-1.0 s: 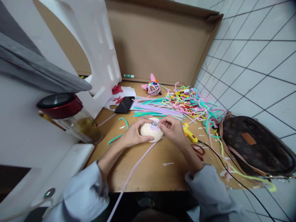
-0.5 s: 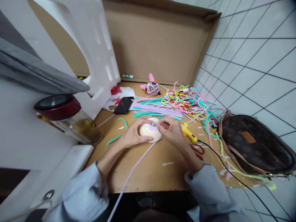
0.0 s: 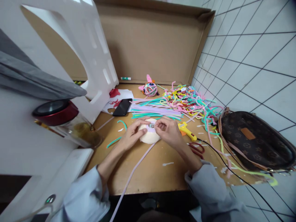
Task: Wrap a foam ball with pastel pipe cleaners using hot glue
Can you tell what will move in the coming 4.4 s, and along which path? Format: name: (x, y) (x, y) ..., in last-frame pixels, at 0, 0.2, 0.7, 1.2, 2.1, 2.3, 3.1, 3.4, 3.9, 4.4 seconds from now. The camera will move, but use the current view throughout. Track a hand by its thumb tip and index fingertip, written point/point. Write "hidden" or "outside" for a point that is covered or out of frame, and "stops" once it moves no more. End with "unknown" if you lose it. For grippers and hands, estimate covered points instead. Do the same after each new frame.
right hand: (156, 127)/(155, 129) (156, 128)/(155, 130) (156, 128)/(154, 130) (155, 128)/(153, 130) (154, 127)/(150, 128) (154, 128)/(147, 129) (154, 130)/(145, 134) stops

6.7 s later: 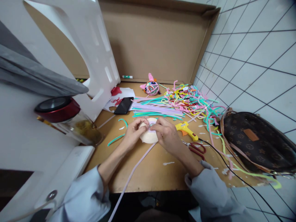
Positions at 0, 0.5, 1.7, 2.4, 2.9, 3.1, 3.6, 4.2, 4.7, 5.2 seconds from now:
right hand: (155, 128)/(149, 132) (156, 128)/(149, 132) (157, 127)/(151, 129) (157, 127)/(150, 129) (157, 128)/(152, 126) (156, 127)/(154, 125) (157, 126)/(156, 123) (155, 127)/(154, 123) stops

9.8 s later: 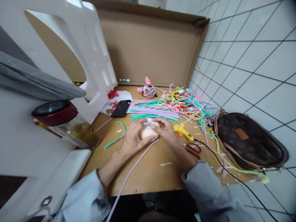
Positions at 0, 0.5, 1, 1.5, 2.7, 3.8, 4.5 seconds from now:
yellow hot glue gun: (181, 129) (181, 129) (177, 131) (183, 123) (166, 118) stops
right hand: (152, 126)/(152, 122) (168, 125)/(167, 121) (177, 134)/(184, 133) (183, 127)/(186, 126) (168, 122)/(171, 117) stops

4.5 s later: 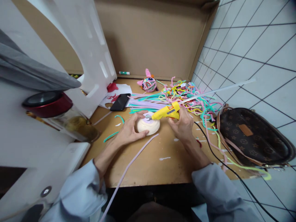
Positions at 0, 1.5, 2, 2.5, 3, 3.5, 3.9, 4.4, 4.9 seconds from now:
yellow hot glue gun: (168, 112) (174, 123) (179, 129) stops
right hand: (171, 117)/(173, 112) (174, 122)/(178, 120) (150, 127)/(149, 113) (151, 118)/(152, 116) (148, 119)/(149, 121) (148, 122)/(152, 120) (149, 122)/(151, 121) stops

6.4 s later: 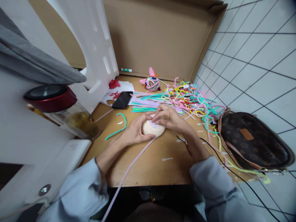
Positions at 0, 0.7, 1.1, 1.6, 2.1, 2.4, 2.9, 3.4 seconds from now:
left hand: (155, 136)/(154, 120) (154, 136)/(153, 121) (153, 137)/(153, 120) (151, 126)/(151, 121) (151, 126)/(151, 120) (149, 124)/(151, 121) (149, 120)/(151, 119) (151, 121)/(150, 120)
right hand: (154, 122)/(151, 123) (153, 124)/(151, 123) (153, 125)/(151, 123) (151, 125)/(149, 123) (151, 125)/(150, 123) (151, 125)/(149, 123) (151, 125)/(151, 117) (151, 125)/(151, 117)

